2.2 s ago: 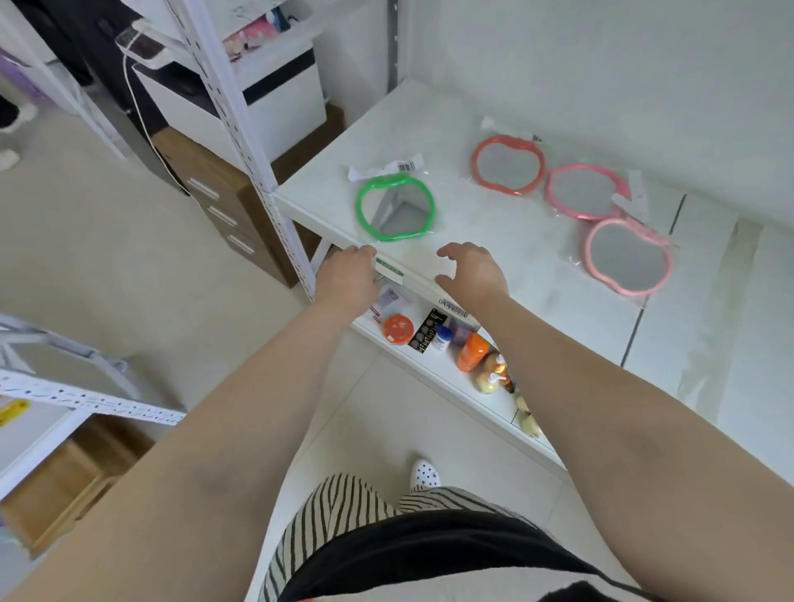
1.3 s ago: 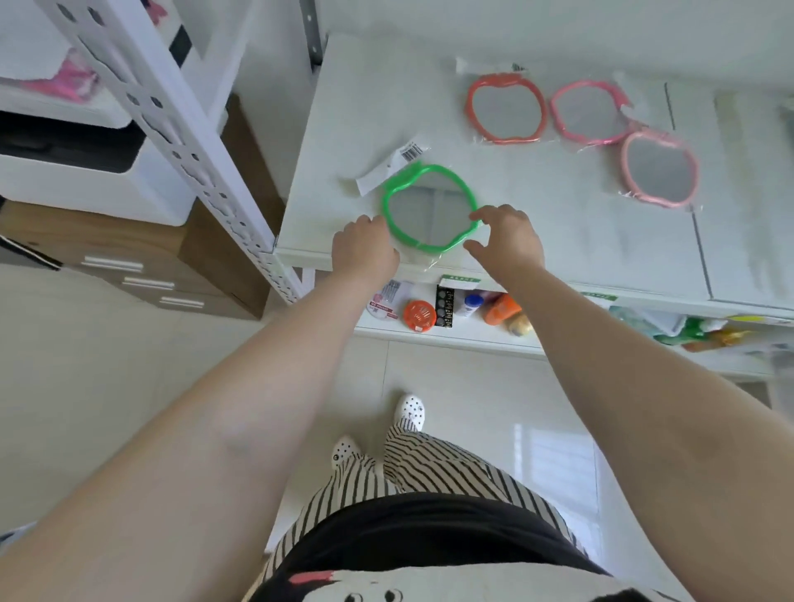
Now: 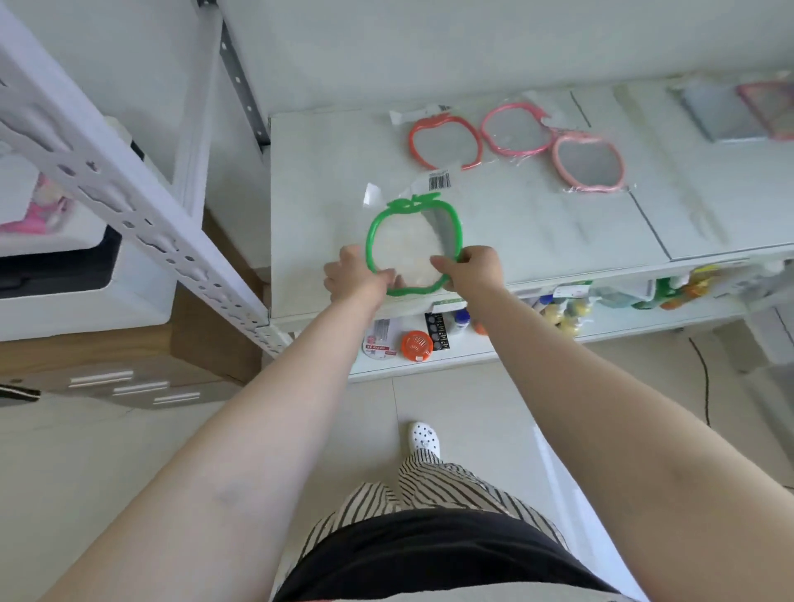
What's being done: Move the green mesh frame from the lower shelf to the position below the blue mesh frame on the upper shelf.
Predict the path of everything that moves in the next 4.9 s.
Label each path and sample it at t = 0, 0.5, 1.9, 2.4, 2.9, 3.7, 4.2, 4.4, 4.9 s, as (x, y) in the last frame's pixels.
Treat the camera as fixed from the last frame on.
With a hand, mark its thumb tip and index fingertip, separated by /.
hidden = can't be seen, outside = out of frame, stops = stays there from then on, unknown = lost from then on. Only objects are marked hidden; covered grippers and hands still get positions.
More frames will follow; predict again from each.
green apple-shaped mirror frame: (413, 246) (556, 335) outside outside outside outside outside outside outside
left hand: (395, 271)/(362, 252) (515, 352)/(506, 349) outside outside outside outside outside outside outside
right hand: (434, 259)/(450, 273) (579, 365)/(584, 368) outside outside outside outside outside outside outside

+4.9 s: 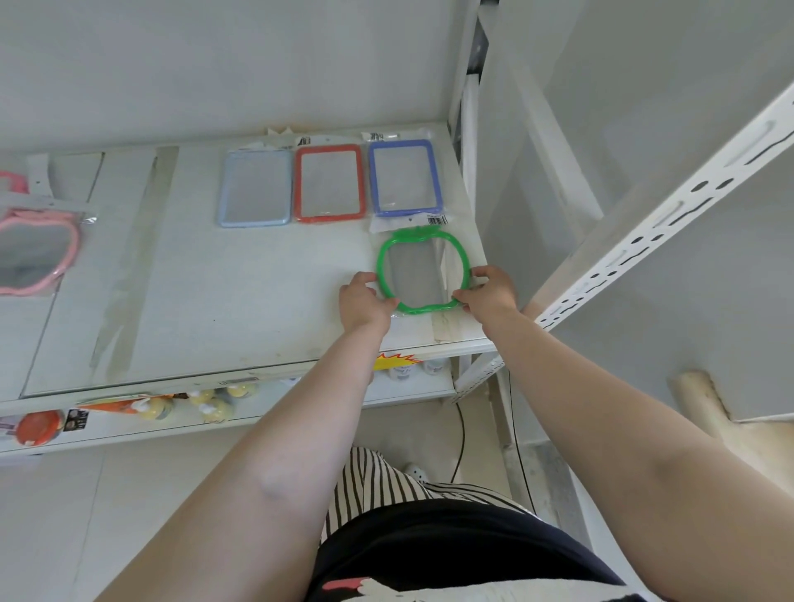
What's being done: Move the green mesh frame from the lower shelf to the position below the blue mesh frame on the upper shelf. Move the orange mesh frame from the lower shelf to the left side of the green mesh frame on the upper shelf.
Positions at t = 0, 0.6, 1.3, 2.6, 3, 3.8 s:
left hand: (397, 298)/(377, 277) (389, 292)/(369, 274) (276, 326)/(265, 304) outside outside outside
right hand: (452, 295)/(468, 276) (453, 290)/(475, 277) (357, 304)/(366, 277) outside outside outside

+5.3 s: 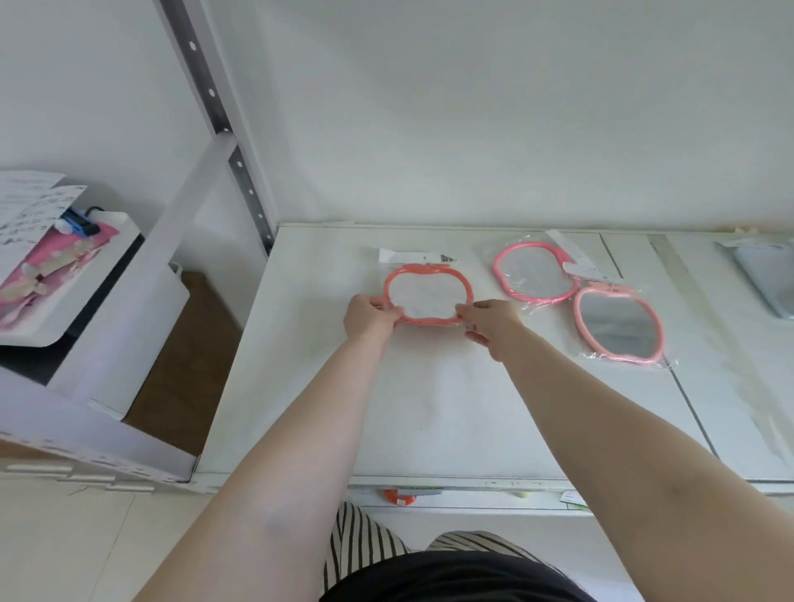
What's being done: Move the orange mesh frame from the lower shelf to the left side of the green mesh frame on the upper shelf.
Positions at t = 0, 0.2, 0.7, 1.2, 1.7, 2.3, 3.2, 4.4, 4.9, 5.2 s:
orange apple-shaped mirror frame: (427, 295) (415, 302) (426, 361) (518, 547) outside outside outside outside outside outside
left hand: (402, 310)/(388, 303) (392, 326)/(385, 326) (392, 397)/(386, 401) outside outside outside outside outside outside outside
right hand: (457, 309)/(461, 311) (449, 319)/(456, 315) (465, 400)/(475, 396) outside outside outside outside outside outside outside

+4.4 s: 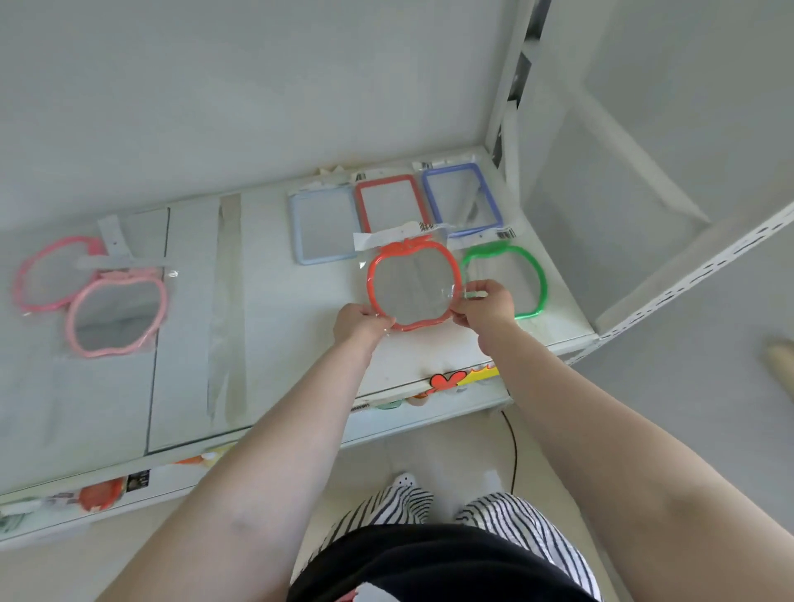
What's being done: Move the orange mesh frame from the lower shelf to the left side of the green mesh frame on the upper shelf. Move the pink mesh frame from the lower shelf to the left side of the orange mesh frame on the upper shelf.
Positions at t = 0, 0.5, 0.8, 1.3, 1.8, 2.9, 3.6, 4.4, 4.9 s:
orange apple-shaped mirror frame: (414, 284) (422, 295) (420, 308) (415, 302) stops
left hand: (396, 320)/(388, 320) (423, 222)/(405, 211) (428, 235)/(427, 231) (444, 285)/(439, 265) (453, 298)/(438, 264) (380, 378)/(378, 348) (131, 531)/(136, 483) outside outside
right hand: (452, 306)/(464, 293) (461, 313)/(462, 303) (458, 323)/(459, 313) (460, 307)/(467, 306) (480, 302)/(485, 277) (439, 355)/(434, 324) (215, 502)/(208, 460) outside/(14, 437) outside/(12, 368)

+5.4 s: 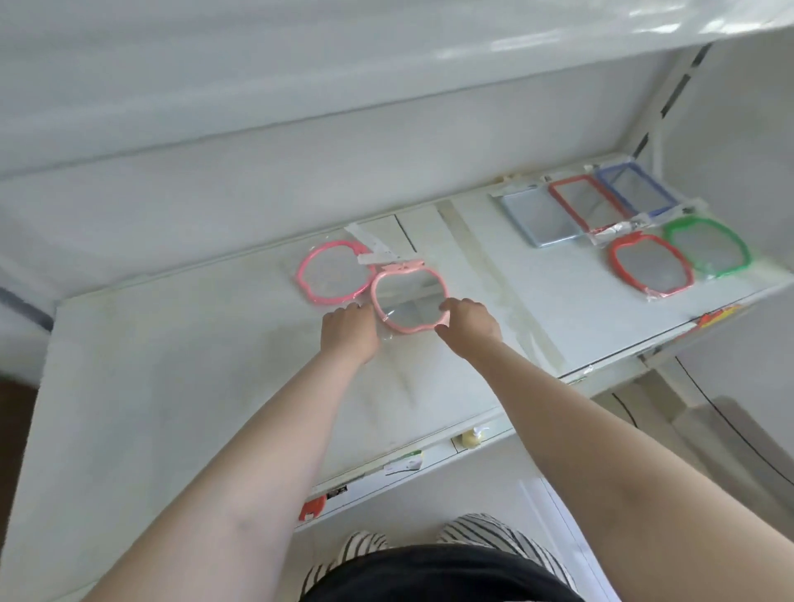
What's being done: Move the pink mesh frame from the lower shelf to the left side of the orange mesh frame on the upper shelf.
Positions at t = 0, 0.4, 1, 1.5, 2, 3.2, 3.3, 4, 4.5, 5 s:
light pink apple-shaped mirror frame: (409, 298) (410, 296) (419, 308) (427, 353) (549, 458) (778, 402) (762, 387) (638, 307) (590, 286) (592, 288)
left hand: (364, 331)/(362, 316) (425, 327)/(404, 307) (401, 333)/(391, 323) (405, 386)/(390, 369) (516, 497)/(500, 466) (751, 418)/(734, 396) (744, 380)/(727, 364) (599, 268)/(597, 254) (554, 249)/(548, 241) (553, 258)/(539, 245)
right hand: (442, 322)/(443, 301) (450, 310)/(456, 289) (455, 317)/(455, 315) (469, 372)/(481, 383) (600, 500)/(597, 498) outside outside (696, 311)/(704, 312) (640, 289)/(651, 291) (641, 289)/(661, 288)

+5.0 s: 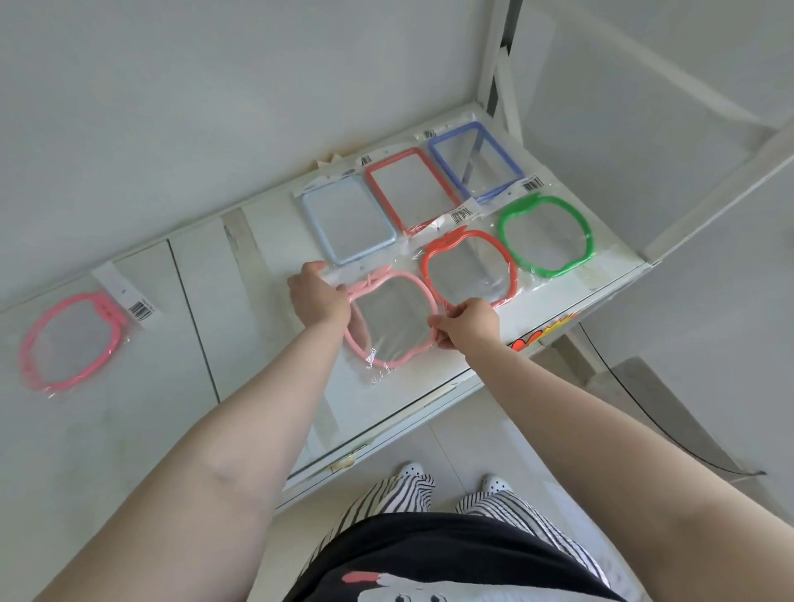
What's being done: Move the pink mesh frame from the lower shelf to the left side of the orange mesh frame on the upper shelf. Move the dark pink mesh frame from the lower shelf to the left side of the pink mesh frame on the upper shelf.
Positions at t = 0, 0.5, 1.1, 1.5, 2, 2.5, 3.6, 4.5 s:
left hand: (338, 287)/(325, 269) (423, 310)/(409, 268) (421, 309)/(409, 266) (417, 303)/(406, 269) (370, 399)/(361, 364) outside outside outside
right hand: (436, 321)/(451, 323) (466, 298)/(472, 302) (459, 311)/(466, 298) (467, 306)/(474, 284) (441, 377)/(437, 346) (371, 586)/(351, 539) outside outside

